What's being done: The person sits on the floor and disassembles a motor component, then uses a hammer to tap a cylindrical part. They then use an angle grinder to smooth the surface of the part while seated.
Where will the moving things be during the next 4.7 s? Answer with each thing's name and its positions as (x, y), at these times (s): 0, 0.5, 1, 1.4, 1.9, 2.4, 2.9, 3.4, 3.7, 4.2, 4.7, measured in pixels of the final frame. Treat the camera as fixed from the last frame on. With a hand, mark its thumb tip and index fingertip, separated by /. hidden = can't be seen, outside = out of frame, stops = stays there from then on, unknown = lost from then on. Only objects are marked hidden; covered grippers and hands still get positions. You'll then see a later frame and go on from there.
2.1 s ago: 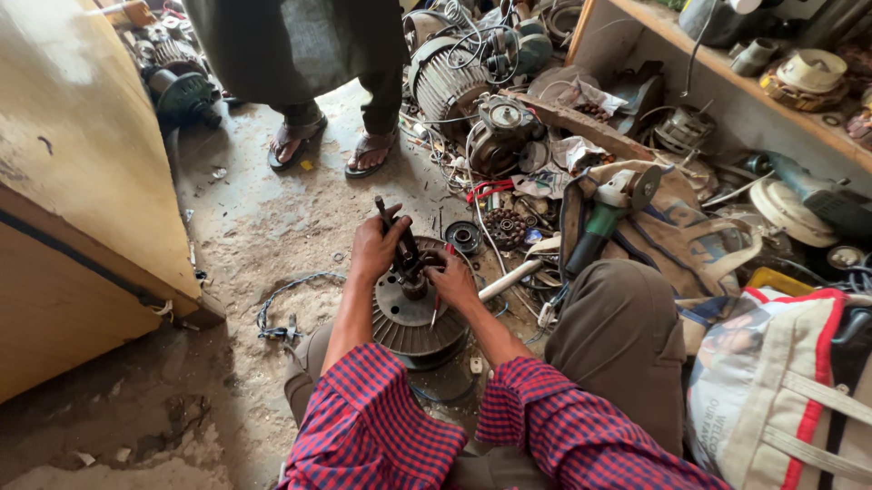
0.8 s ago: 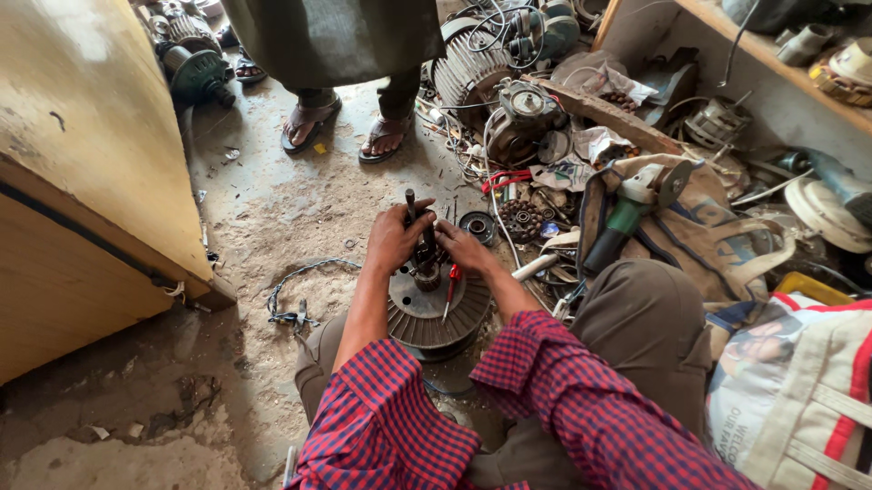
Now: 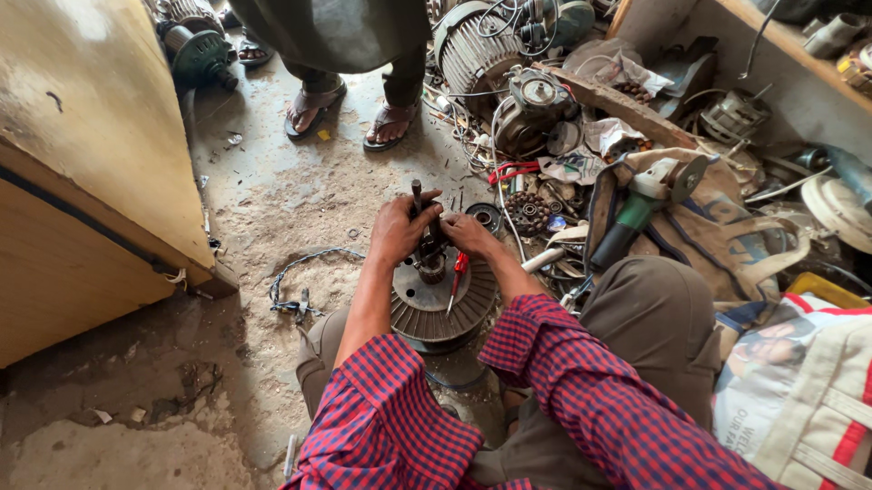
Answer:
black metal bearing puller: (426, 233) (430, 229) (437, 233) (440, 231) (441, 228) (441, 227) (443, 230) (447, 237) stops
left hand: (440, 209)/(437, 194) (441, 207)/(439, 192) (451, 205)/(448, 189) (453, 205)/(450, 190) (453, 204)/(449, 189) (456, 204)/(452, 188) (455, 202)/(452, 188) (458, 209)/(451, 199) (447, 202)/(442, 210) (453, 202)/(447, 206) (460, 203)/(453, 201)
right hand: (434, 219)/(440, 230) (435, 221)/(426, 221) (445, 223)/(434, 223) (444, 222)/(438, 225) (445, 225)/(433, 224) (443, 220)/(443, 225) (458, 236)/(444, 225) (458, 243)/(445, 223) (454, 241)/(446, 238) (454, 235)/(455, 245) (458, 241)/(456, 236)

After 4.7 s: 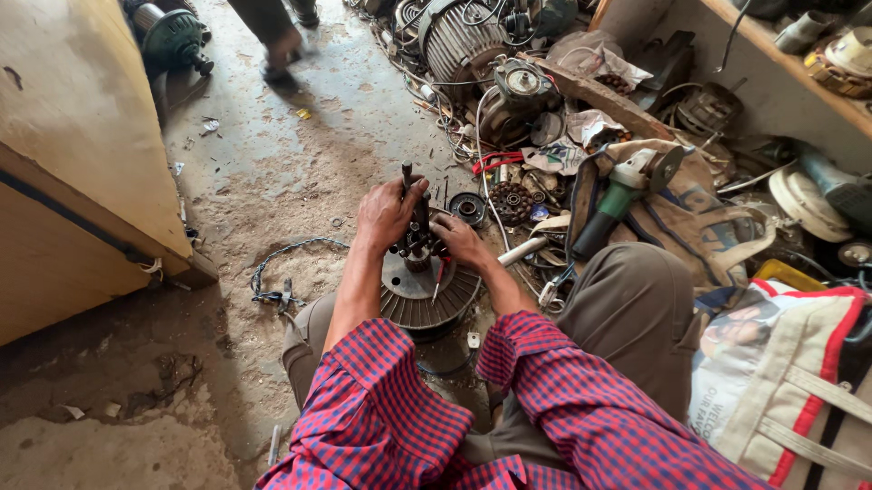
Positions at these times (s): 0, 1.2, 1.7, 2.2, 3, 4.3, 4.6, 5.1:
black metal bearing puller: (416, 219) (331, 199) (368, 248) (377, 247) (387, 261) (345, 249) stops
small round bearing: hidden (419, 239) (415, 229) (412, 230) (416, 230) (414, 236) (413, 228) (398, 182)
left hand: (424, 180)/(419, 179) (293, 161)/(312, 177) (356, 193)/(344, 212) (372, 218)/(365, 218) (386, 236)/(355, 215) (418, 245)/(416, 200) (413, 232)/(410, 188) (380, 174)/(386, 160)
right hand: (426, 219)/(425, 215) (412, 254)/(413, 222) (405, 251)/(410, 218) (408, 233)/(403, 219) (404, 233)/(413, 203) (441, 222)/(439, 209) (438, 230)/(434, 218) (448, 195)/(439, 189)

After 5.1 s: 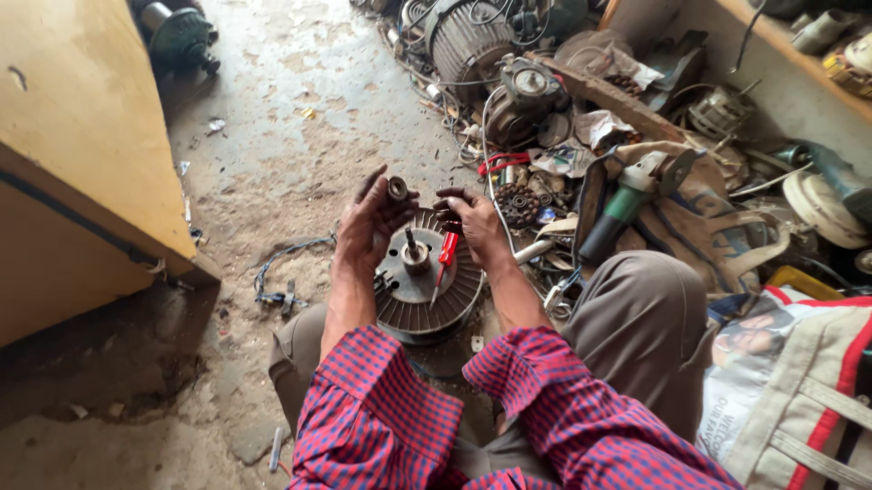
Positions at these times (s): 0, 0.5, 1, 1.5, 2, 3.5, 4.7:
small round bearing: (396, 188) (416, 195) (461, 181) (487, 185) hidden hidden hidden
steel rotor shaft with cylindrical core: (414, 256) (414, 256) (414, 256) (414, 256) (414, 255) (392, 219) (439, 229)
left hand: (378, 180)/(385, 165) (403, 184)/(409, 169) (368, 182)/(371, 181) (411, 208)/(386, 196) (422, 266)/(408, 234) (392, 187)/(351, 177) (453, 243)/(423, 180)
right hand: (448, 200)/(439, 194) (415, 206)/(420, 193) (477, 169)/(465, 180) (501, 180)/(486, 189) (502, 254)/(508, 262) (475, 242)/(458, 235) (460, 194)/(460, 195)

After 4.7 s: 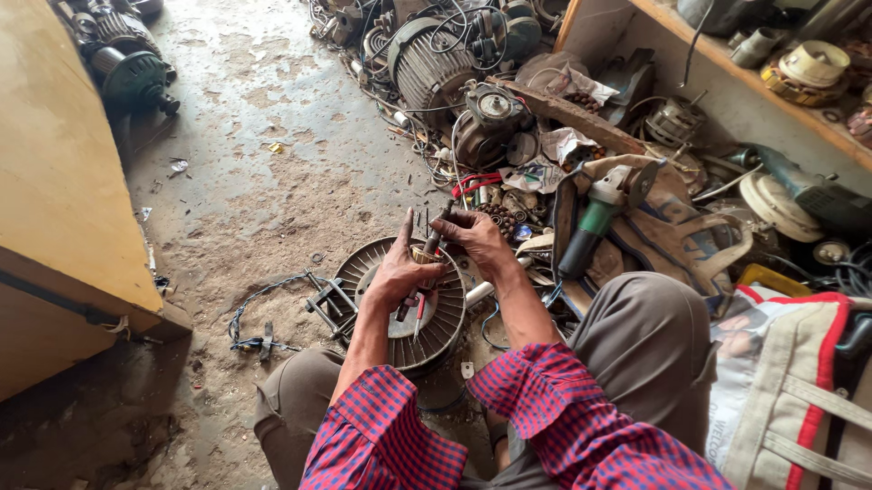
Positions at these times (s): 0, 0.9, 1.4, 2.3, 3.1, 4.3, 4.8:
steel rotor shaft with cylindrical core: (422, 263) (455, 263) (441, 249) (446, 230) (456, 233) (461, 250) (460, 247)
crumpled newspaper piece: (565, 146) (565, 146) (565, 146) (550, 143) (496, 170) (486, 275) (506, 271)
left hand: (438, 275)/(402, 213) (463, 282)/(449, 210) (446, 271)/(426, 201) (459, 251)/(428, 196) (467, 259)/(433, 191) (460, 275)/(454, 201) (458, 276)/(449, 199)
right hand: (441, 226)/(441, 226) (546, 206)/(554, 194) (648, 216)/(651, 201) (567, 130)/(567, 139) (477, 230)/(465, 215) (477, 260)/(486, 250) (493, 253)/(494, 246)

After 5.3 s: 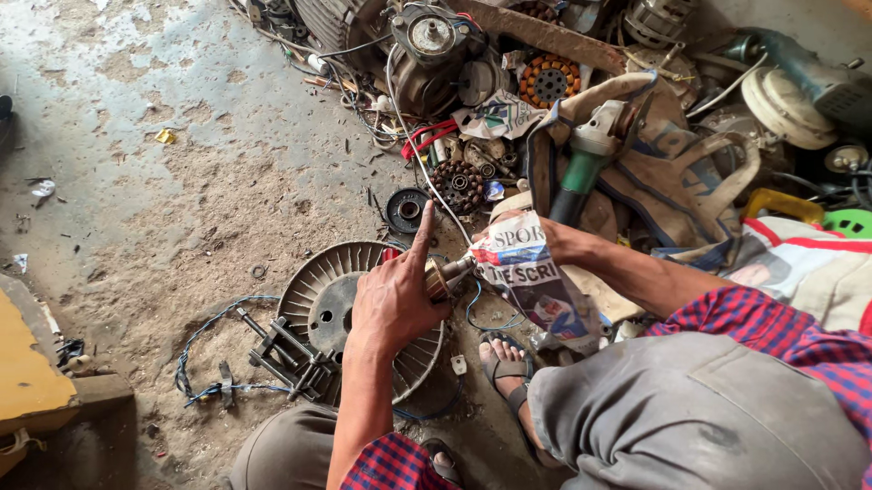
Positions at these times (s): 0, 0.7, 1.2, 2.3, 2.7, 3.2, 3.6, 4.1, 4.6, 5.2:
steel rotor shaft with cylindrical core: (435, 279) (426, 286) (424, 280) (437, 288) (406, 285) (428, 288) (426, 291) (431, 283) (433, 286) (399, 289)
crumpled newspaper piece: (529, 272) (501, 278) (494, 237) (504, 277) (514, 248) (473, 276) (468, 284) (500, 280) (486, 285) (503, 216)
left hand: (445, 308)/(421, 200) (445, 314)/(415, 214) (445, 308)/(410, 213) (449, 313)/(413, 207) (417, 309)/(378, 209) (438, 307)/(395, 206) (439, 310)/(400, 211) (438, 301)/(403, 203) (443, 309)/(403, 207) (407, 309)/(365, 213)
right hand: (488, 265)/(476, 251) (466, 247)/(452, 232) (462, 271)/(443, 247) (482, 258)/(492, 248) (497, 215)/(498, 201) (451, 256)/(460, 248) (452, 280)/(448, 258) (446, 261)/(448, 249) (462, 277)/(472, 256) (508, 205)/(499, 198)

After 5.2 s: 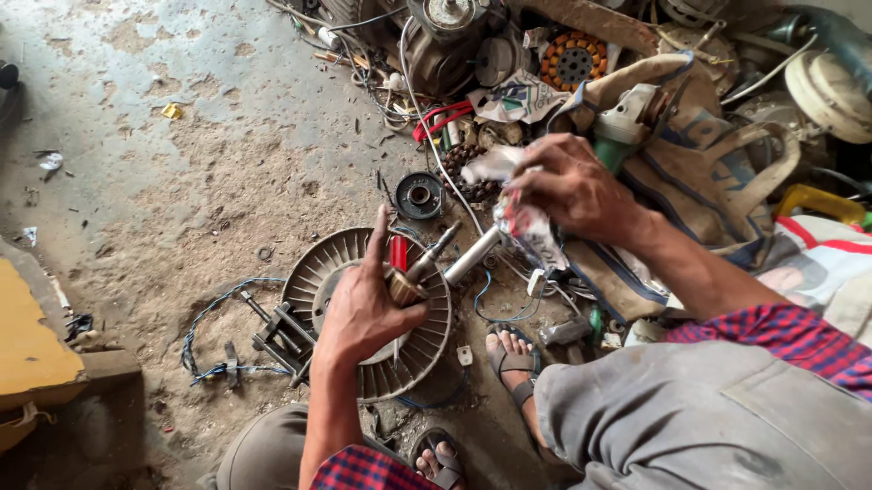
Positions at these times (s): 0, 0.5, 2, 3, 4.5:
steel rotor shaft with cylindrical core: (406, 284) (444, 290) (433, 273) (352, 272) (362, 279)
crumpled newspaper piece: (523, 218) (499, 271) (522, 303) stops
left hand: (414, 305)/(372, 203) (461, 313)/(426, 211) (456, 270)/(403, 221) (371, 270)/(302, 232) (386, 284)/(329, 237)
right hand: (524, 199)/(516, 192) (467, 268)/(468, 248) (471, 239)/(457, 219) (413, 302)/(397, 283) (428, 182)/(430, 177)

